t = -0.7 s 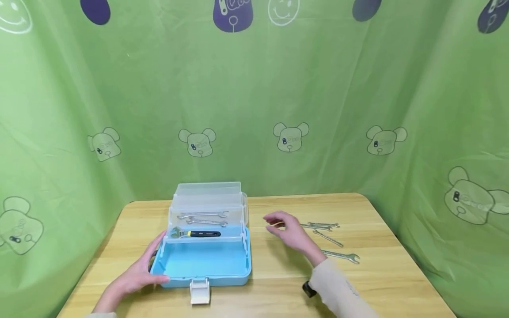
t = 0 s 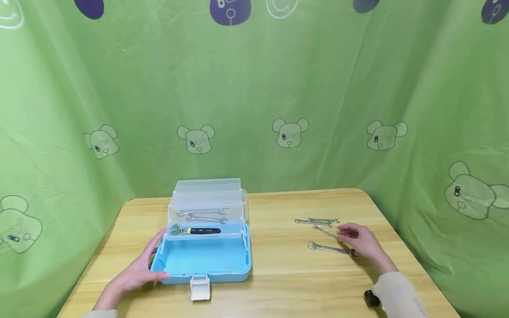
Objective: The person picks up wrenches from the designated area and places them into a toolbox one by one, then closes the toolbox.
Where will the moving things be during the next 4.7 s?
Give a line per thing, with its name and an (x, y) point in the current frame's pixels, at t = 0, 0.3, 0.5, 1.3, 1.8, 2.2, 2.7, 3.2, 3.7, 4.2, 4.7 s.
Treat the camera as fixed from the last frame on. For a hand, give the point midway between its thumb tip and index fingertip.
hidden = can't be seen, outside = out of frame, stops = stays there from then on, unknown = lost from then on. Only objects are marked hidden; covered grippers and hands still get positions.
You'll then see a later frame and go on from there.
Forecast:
large silver open-end wrench: (332, 249) (334, 249) (334, 249) (336, 245) (338, 241) (337, 238) (328, 232) (314, 225) (295, 225) (265, 221) (245, 220)
right hand: (348, 232) (357, 247) (360, 251) (360, 252) (357, 239) (358, 238) (352, 233) (339, 229) (321, 227) (290, 222) (269, 219)

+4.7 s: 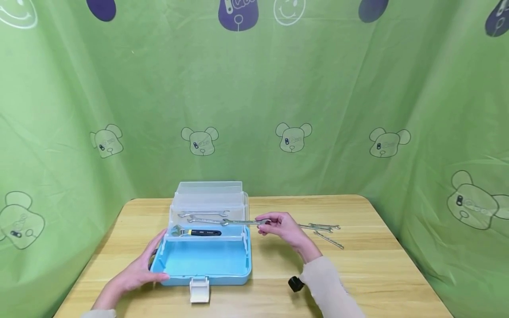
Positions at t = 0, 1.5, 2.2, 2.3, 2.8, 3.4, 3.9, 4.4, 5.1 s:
large silver open-end wrench: (247, 223) (214, 224) stops
right hand: (270, 222) (237, 224) (237, 226) (237, 226) (239, 226) (240, 226) (278, 210) (337, 220) (339, 230)

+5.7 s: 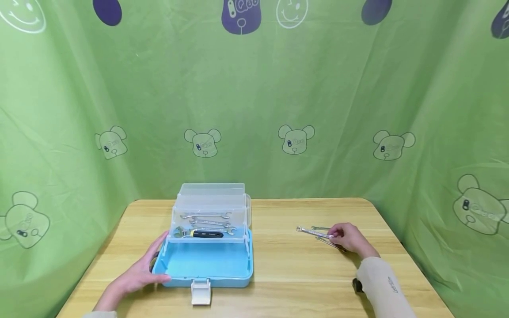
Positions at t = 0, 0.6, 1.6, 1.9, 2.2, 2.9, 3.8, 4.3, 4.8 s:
slim silver combination wrench: (315, 233) (313, 231) (300, 214) (292, 213) (281, 207) (246, 202) (224, 202) (220, 203) (217, 203)
right hand: (341, 237) (336, 230) (327, 214) (319, 211) (307, 205) (270, 199) (245, 203) stops

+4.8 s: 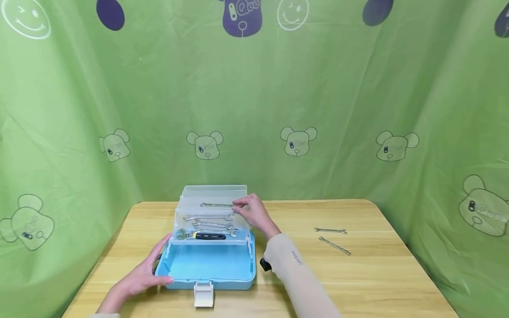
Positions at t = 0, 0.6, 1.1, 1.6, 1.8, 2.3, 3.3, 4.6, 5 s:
short silver wrench: (331, 231) (331, 231) (331, 231) (331, 231) (330, 230) (329, 229) (333, 226) (330, 216) (318, 206)
right hand: (245, 205) (246, 206) (247, 204) (291, 203) (321, 207) (349, 223) (353, 233) (345, 213) (338, 208)

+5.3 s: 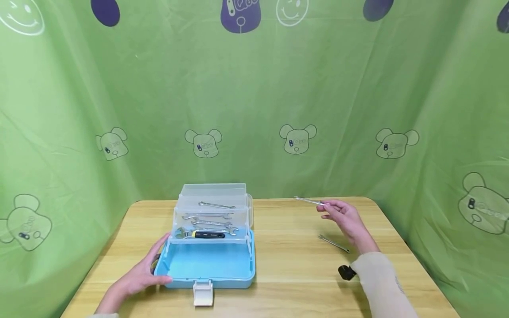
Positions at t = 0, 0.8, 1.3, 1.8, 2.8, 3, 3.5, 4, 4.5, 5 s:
short silver wrench: (310, 201) (278, 200) (255, 198) (242, 200) (230, 201) (228, 202) (224, 202) stops
right hand: (332, 204) (302, 200) (277, 196) (263, 197) (253, 199) (251, 200) (250, 200) (250, 200) (267, 202) (330, 217)

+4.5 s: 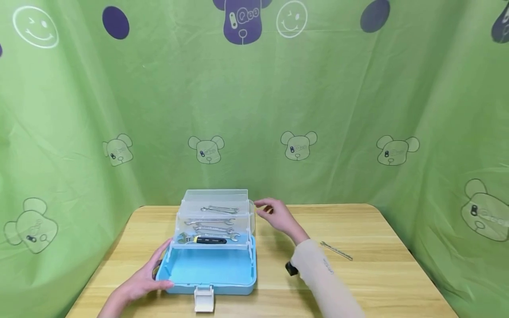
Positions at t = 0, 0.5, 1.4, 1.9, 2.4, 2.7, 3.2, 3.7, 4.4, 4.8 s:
small silver wrench: (336, 250) (336, 250) (337, 252) (337, 252) (336, 251) (336, 250) (333, 249) (332, 245) (315, 229) (298, 219)
right hand: (268, 207) (331, 223) (355, 257) (357, 258) (356, 255) (356, 255) (353, 249) (352, 242) (338, 226) (321, 217)

